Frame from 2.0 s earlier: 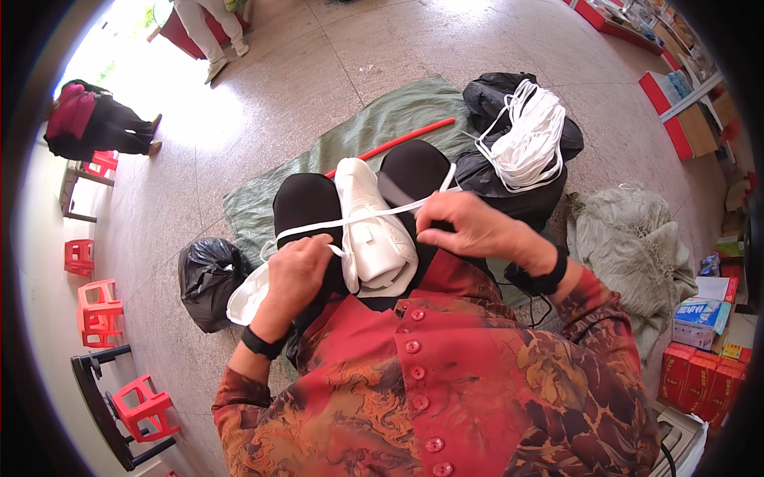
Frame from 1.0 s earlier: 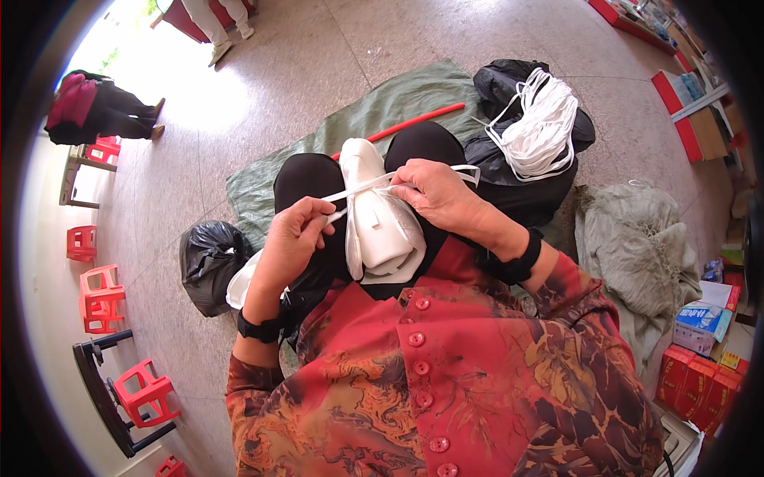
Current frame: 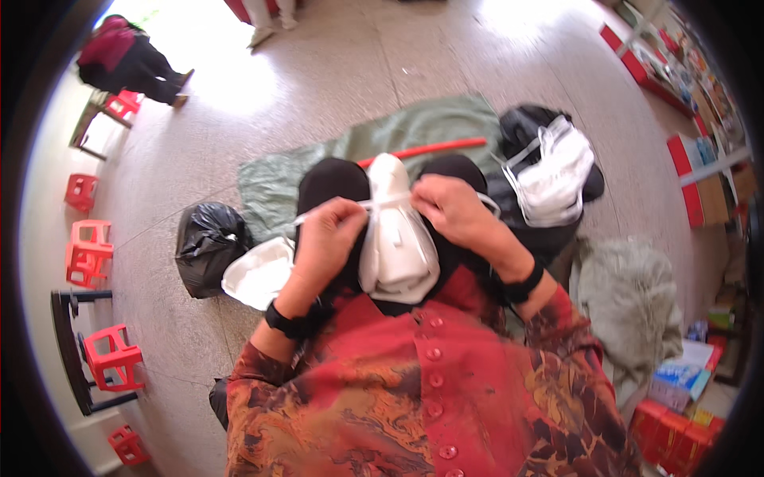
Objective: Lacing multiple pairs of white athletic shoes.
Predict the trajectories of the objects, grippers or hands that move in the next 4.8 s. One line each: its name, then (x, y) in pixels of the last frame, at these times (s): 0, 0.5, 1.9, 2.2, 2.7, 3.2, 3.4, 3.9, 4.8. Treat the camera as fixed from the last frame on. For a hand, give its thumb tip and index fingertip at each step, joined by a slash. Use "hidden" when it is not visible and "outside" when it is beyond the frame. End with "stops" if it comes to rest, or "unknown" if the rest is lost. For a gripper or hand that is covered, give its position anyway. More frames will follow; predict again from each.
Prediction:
flat white shoelace: (386, 202) (386, 200) (367, 195) (378, 200) (394, 201) (402, 200) (404, 195) (410, 192) (385, 196)
left hand: (363, 218)/(363, 216) (363, 216)/(362, 214) (372, 231)/(363, 213) (372, 222)/(376, 216) (382, 215)/(364, 197) (403, 216)/(385, 198) (404, 215)/(398, 203) (406, 214)/(402, 202) (378, 183)/(393, 188)
right hand: (418, 206)/(422, 204) (418, 202)/(425, 204) (389, 221)/(390, 209) (391, 227)/(395, 215) (440, 190)/(447, 186) (423, 219)/(424, 205) (422, 218)/(420, 210) (421, 217)/(418, 212) (390, 176)/(390, 172)

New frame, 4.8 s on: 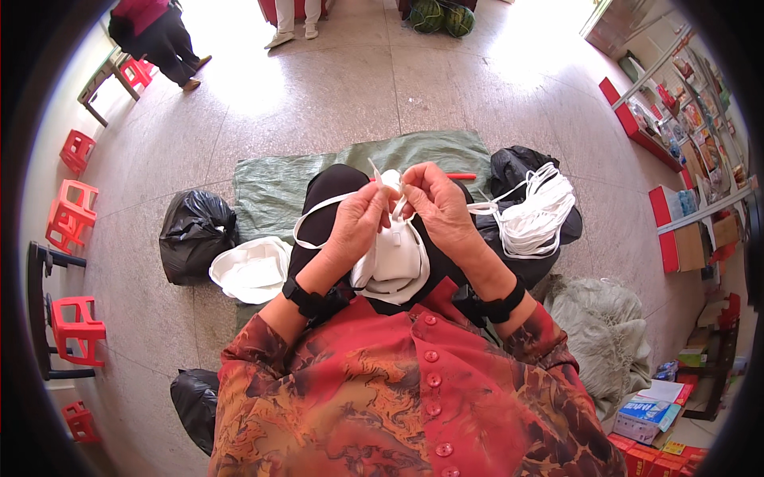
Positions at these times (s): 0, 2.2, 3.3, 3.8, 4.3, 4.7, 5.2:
flat white shoelace: (392, 205) (463, 211) (393, 221) (387, 217) stops
left hand: (386, 193)/(398, 200) (230, 139)/(227, 159) (356, 220)/(358, 216) (360, 220)/(360, 220) (370, 224)/(369, 222) (368, 233)/(367, 229) (369, 229)/(371, 229)
right hand: (402, 186)/(401, 184) (716, 155)/(710, 154) (414, 225)/(417, 227) (411, 227)/(414, 229) (412, 224)/(413, 221) (418, 235)/(419, 230) (401, 233)/(402, 231)

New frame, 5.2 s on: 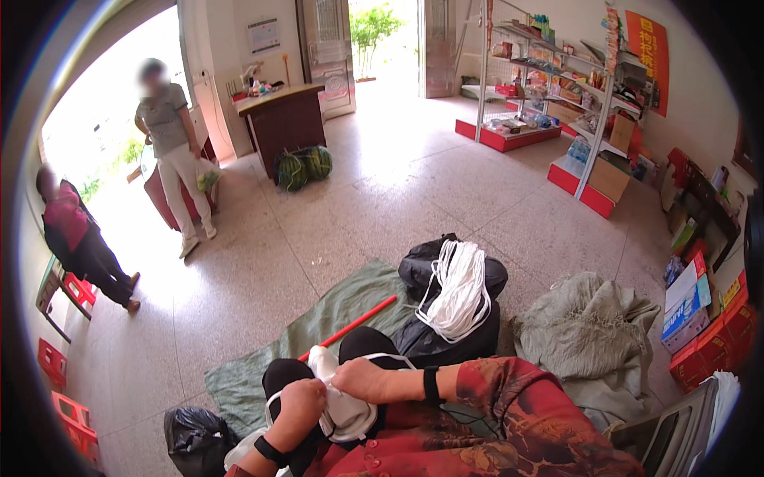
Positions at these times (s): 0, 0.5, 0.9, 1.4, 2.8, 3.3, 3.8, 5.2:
flat white shoelace: (328, 383) (315, 391) (328, 384) (353, 379) (361, 379) (353, 384) (292, 420) (328, 389)
left hand: (321, 395)/(322, 393) (319, 398)/(306, 393) (338, 402)/(334, 422) (325, 381)/(319, 376) (316, 386)/(324, 380) (326, 373)/(323, 373) (340, 365)/(334, 360) (302, 410)/(308, 410)
right hand: (345, 386)/(345, 383) (334, 412)/(333, 406) (330, 370)/(342, 371) (450, 326)/(475, 342) (544, 273)/(543, 292) (342, 416)/(336, 404) (292, 406)/(301, 406) (346, 383)/(348, 382)

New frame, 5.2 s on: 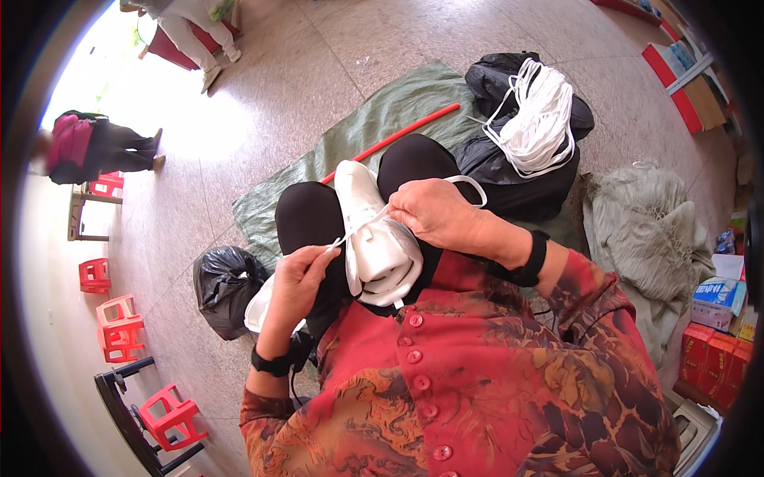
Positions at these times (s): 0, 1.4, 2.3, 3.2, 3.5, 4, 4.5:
flat white shoelace: (366, 222) (369, 222) (357, 223) (389, 216) stops
left hand: (329, 253)/(336, 252) (343, 257)/(343, 242) (353, 251)/(352, 240) (352, 237)/(350, 235) (357, 235)/(354, 235) (358, 231)/(357, 228) (357, 229)/(357, 224)
right hand: (393, 215)/(396, 213) (404, 233)/(401, 228) (382, 208)/(380, 202) (439, 182)/(438, 187) (440, 184)/(439, 188) (439, 188)/(438, 191) (437, 190)/(435, 194)

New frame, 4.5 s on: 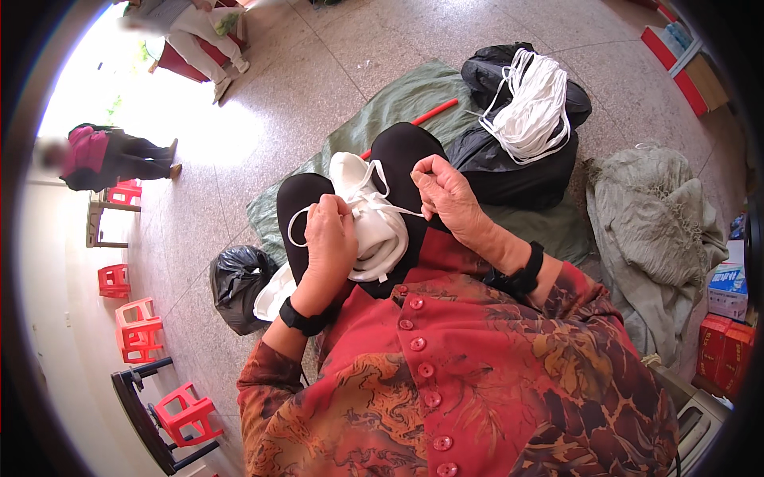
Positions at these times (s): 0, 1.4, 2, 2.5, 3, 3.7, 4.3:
flat white shoelace: (372, 202) (337, 210) (336, 208) (350, 206) (344, 211) (373, 203) (372, 203)
left hand: (345, 215)/(345, 210) (266, 183)/(261, 182) (313, 224)/(302, 217) (355, 232)/(345, 225) (302, 213)/(303, 214) (346, 212)/(340, 206) (340, 213)/(332, 210)
right hand: (413, 174)/(413, 178) (375, 211)/(370, 206) (370, 209)/(367, 206) (368, 212)/(368, 207) (359, 206)/(359, 201) (510, 111)/(507, 111) (528, 102)/(525, 98)

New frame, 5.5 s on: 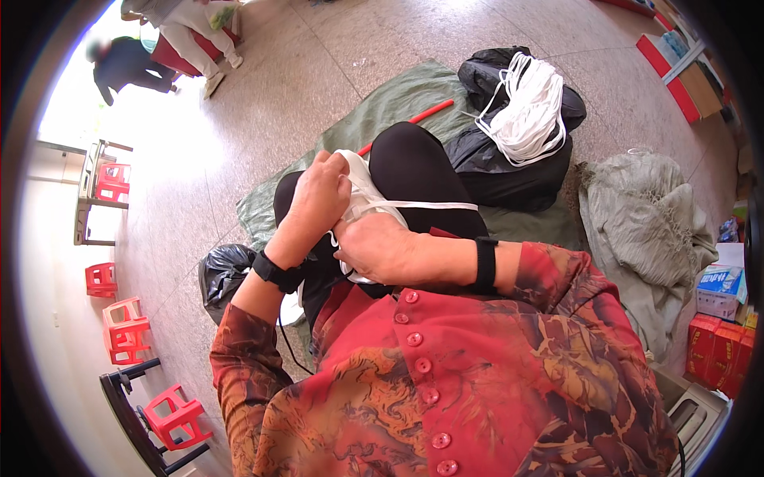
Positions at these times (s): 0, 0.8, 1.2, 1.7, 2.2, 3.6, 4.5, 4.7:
white athletic shoe: (363, 203) (362, 220) stops
flat white shoelace: (388, 204) (357, 212) (354, 216) (351, 213) (355, 208) (355, 214) (357, 210) (358, 207)
left hand: (340, 175)/(341, 167) (294, 200)/(310, 222) (263, 231)/(270, 257) (233, 261)/(243, 275) (190, 308)/(200, 311) (332, 231)/(332, 230) (348, 237)/(348, 222) (357, 239)/(357, 225)
right hand: (340, 255)/(346, 231) (337, 161)/(340, 167) (368, 197)/(381, 202) (414, 110)/(420, 142) (560, 53)/(540, 43) (382, 206)/(388, 206) (392, 214)/(382, 210) (394, 216)/(385, 210)

